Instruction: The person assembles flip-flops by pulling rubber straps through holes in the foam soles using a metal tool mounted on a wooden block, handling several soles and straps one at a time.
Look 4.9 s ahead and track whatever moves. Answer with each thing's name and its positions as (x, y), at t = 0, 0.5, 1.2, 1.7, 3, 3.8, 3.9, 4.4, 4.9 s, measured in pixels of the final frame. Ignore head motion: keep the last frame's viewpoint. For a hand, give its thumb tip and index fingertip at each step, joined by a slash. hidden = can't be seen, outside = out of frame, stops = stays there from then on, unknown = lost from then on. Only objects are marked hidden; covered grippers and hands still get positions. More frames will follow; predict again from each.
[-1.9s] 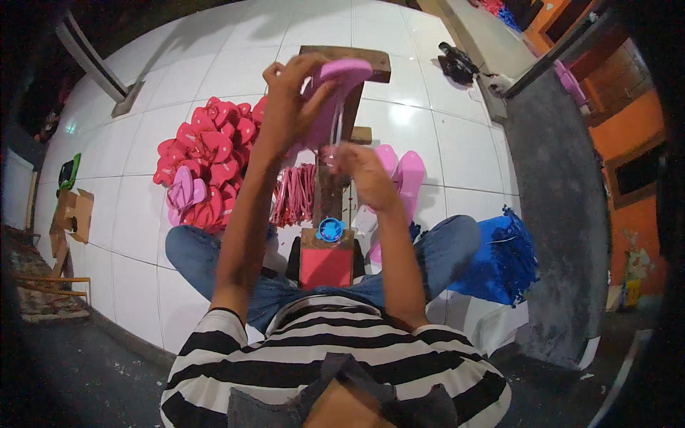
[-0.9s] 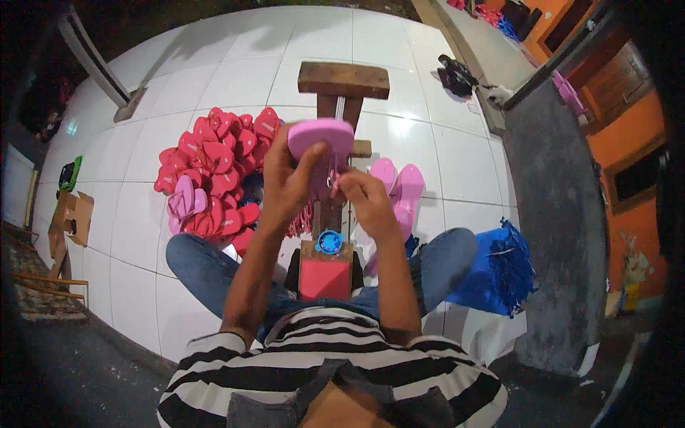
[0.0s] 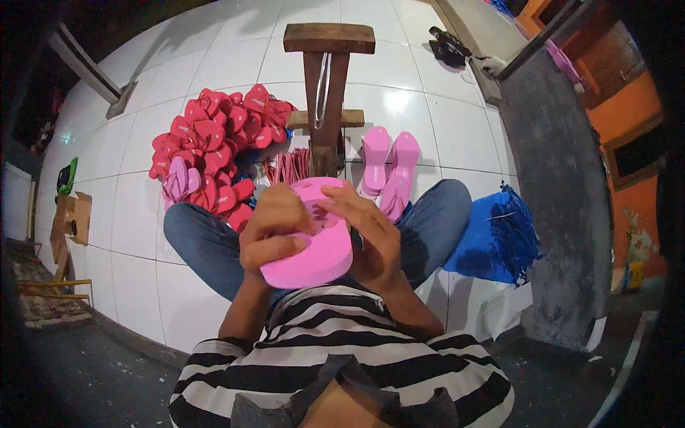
pink flip-flop with strap: (310, 233) (319, 177) (326, 187) (308, 166) (292, 156) (305, 148) (299, 141) (294, 141) (186, 157)
pink flip-flop with strap: (395, 196) (395, 196) (395, 196) (371, 199) (359, 130) (310, 131) (299, 139) (289, 144) (175, 155)
left hand: (315, 258)/(302, 242) (312, 214)/(303, 196) (318, 248)/(317, 228) (316, 212)/(318, 206) (293, 201)/(297, 198) (296, 209)/(302, 203) (300, 211)/(301, 203) (305, 213)/(302, 203) (198, 171)/(189, 170)
right hand: (329, 235)/(332, 206) (324, 221)/(322, 192) (390, 191)/(402, 184) (374, 203)/(401, 194) (422, 180)/(427, 175) (351, 205)/(354, 200) (342, 209)/(346, 204) (330, 207)/(337, 201) (344, 196)/(345, 194)

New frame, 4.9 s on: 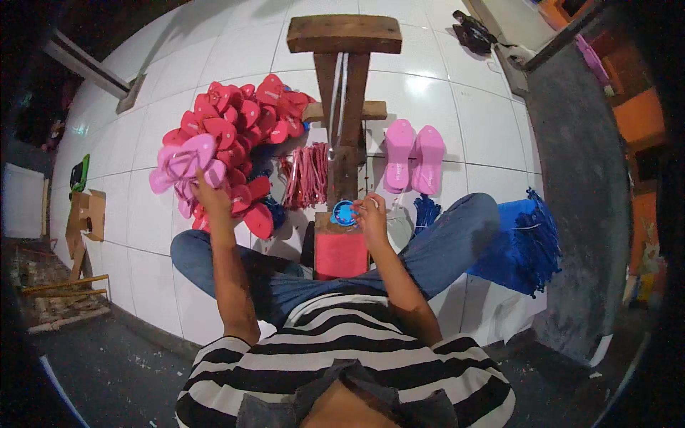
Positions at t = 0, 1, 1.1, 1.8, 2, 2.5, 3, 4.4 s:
pink foam sole: (398, 154) (380, 165) (364, 180) (332, 176) (332, 166) (330, 140) (339, 88) (349, 74)
left hand: (210, 172)/(201, 170) (353, 170)/(348, 152) (355, 178)/(347, 155) (338, 210)/(313, 189) (338, 199)/(312, 177) (337, 145)/(310, 115) (345, 70)/(288, 39) (357, 57)/(304, 14)
right hand: (365, 197)/(366, 194) (350, 209)/(387, 192) (344, 229)/(380, 205) (351, 198)/(363, 175) (353, 188)/(369, 161) (363, 164)/(380, 136) (365, 92)/(433, 60) (375, 72)/(373, 53)

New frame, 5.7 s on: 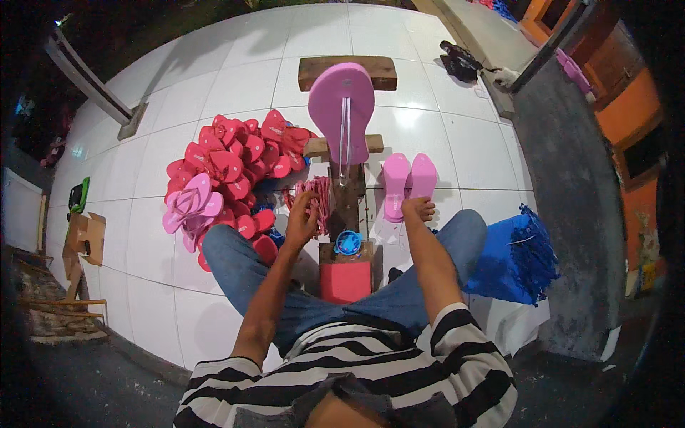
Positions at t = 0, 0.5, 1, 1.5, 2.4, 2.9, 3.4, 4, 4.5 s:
pink foam sole: (423, 182) (372, 202) (348, 206) (346, 192) (345, 164) (347, 159) (345, 114) stops
left hand: (317, 206)/(316, 196) (355, 206)/(343, 177) (334, 213)/(326, 190) (328, 215)/(317, 198) (340, 175)/(320, 149) (337, 147)/(309, 136) (315, 138)/(293, 129) (326, 252)/(320, 237) (330, 234)/(325, 220)
right hand: (416, 198)/(427, 200) (357, 245)/(394, 222) (356, 256)/(388, 224) (362, 217)/(371, 194) (364, 189)/(382, 158) (365, 165)/(395, 141) (382, 134)/(382, 140) (417, 161)/(431, 164) (379, 181)/(392, 186)

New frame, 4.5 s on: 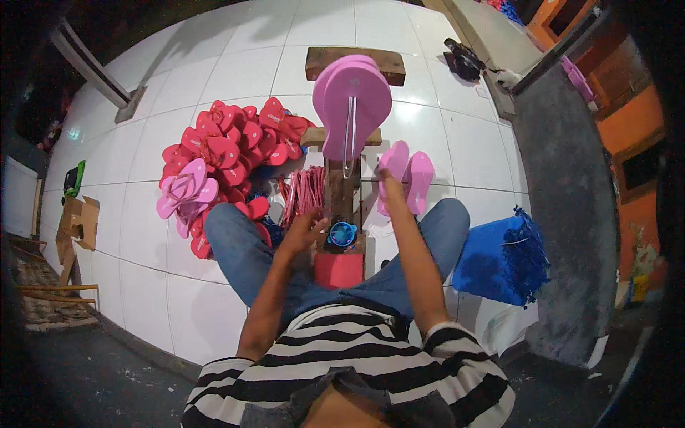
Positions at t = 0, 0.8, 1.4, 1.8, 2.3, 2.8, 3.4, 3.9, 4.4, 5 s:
pink foam sole: (393, 171) (354, 163) (338, 135) (333, 110) (342, 100) (343, 120) (356, 116) (330, 121) (341, 102) (341, 102)
pink foam sole: (418, 182) (418, 182) (418, 182) (418, 182) (418, 182) (418, 182) (416, 179) (407, 167) (344, 227) (350, 195)
left hand: (326, 224)/(321, 211) (331, 220)/(325, 198) (335, 206)/(327, 192) (346, 190)/(329, 165) (345, 104)/(287, 56) (343, 102)/(314, 57) (355, 92)/(350, 55) (341, 99)/(326, 59) (346, 234)/(338, 209) (331, 214)/(323, 192)
right hand: (377, 174)/(390, 179) (351, 222)/(363, 198) (354, 207)/(365, 186) (364, 196)/(374, 178) (362, 121)/(396, 106) (312, 207)/(310, 211) (401, 197)/(419, 197) (419, 170)/(405, 167) (343, 258)/(371, 224) (360, 210)/(375, 194)

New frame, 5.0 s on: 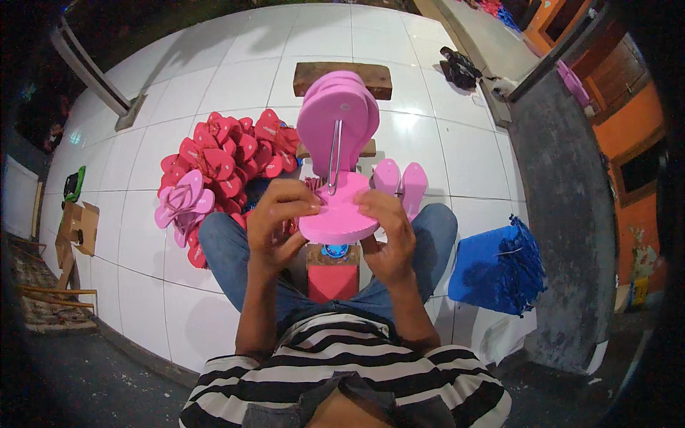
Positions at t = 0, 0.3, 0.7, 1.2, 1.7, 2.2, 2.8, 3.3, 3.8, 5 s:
pink foam sole: (339, 210) (338, 197) (332, 181) (324, 185) (324, 188) (325, 186) (331, 173) (337, 169) (329, 166) (341, 135)
left hand: (322, 227)/(313, 206) (321, 211)/(312, 189) (333, 187)/(318, 167) (335, 166)/(300, 143) (333, 160)/(298, 133) (330, 153)/(286, 117) (335, 142)/(288, 101) (352, 127)/(309, 55) (343, 139)/(292, 56) (334, 151)/(299, 112)
right hand: (351, 223)/(365, 208) (354, 214)/(367, 195) (357, 199)/(376, 173) (359, 181)/(390, 152) (357, 178)/(402, 139) (355, 173)/(401, 132) (353, 159)/(395, 119) (341, 160)/(393, 73) (343, 157)/(399, 71) (348, 169)/(369, 144)

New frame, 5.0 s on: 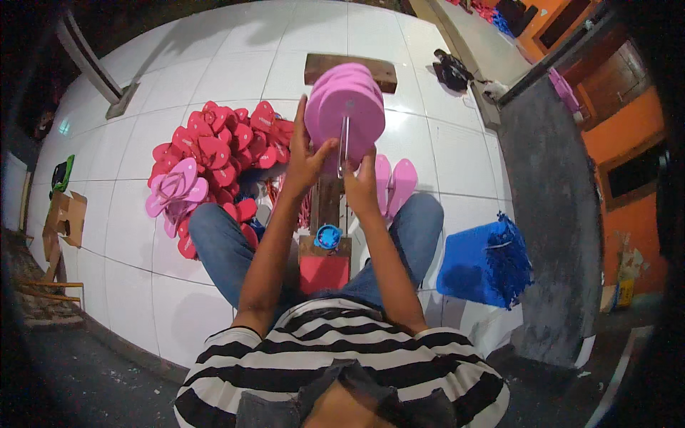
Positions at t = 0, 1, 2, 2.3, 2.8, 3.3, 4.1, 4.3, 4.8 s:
left hand: (337, 141)/(303, 102) (324, 251)/(320, 226) (325, 256)/(318, 241) (316, 259)/(315, 248) (262, 299)/(259, 253) (260, 186)/(257, 175) (271, 218)/(270, 211) (267, 215)/(266, 209) (280, 214)/(277, 206)
right hand: (346, 161)/(368, 137) (330, 258)/(329, 238) (389, 223)/(363, 195) (366, 192)/(366, 151) (359, 162)/(350, 139) (356, 171)/(348, 148) (351, 186)/(352, 156) (376, 170)/(383, 158) (332, 204)/(343, 196)

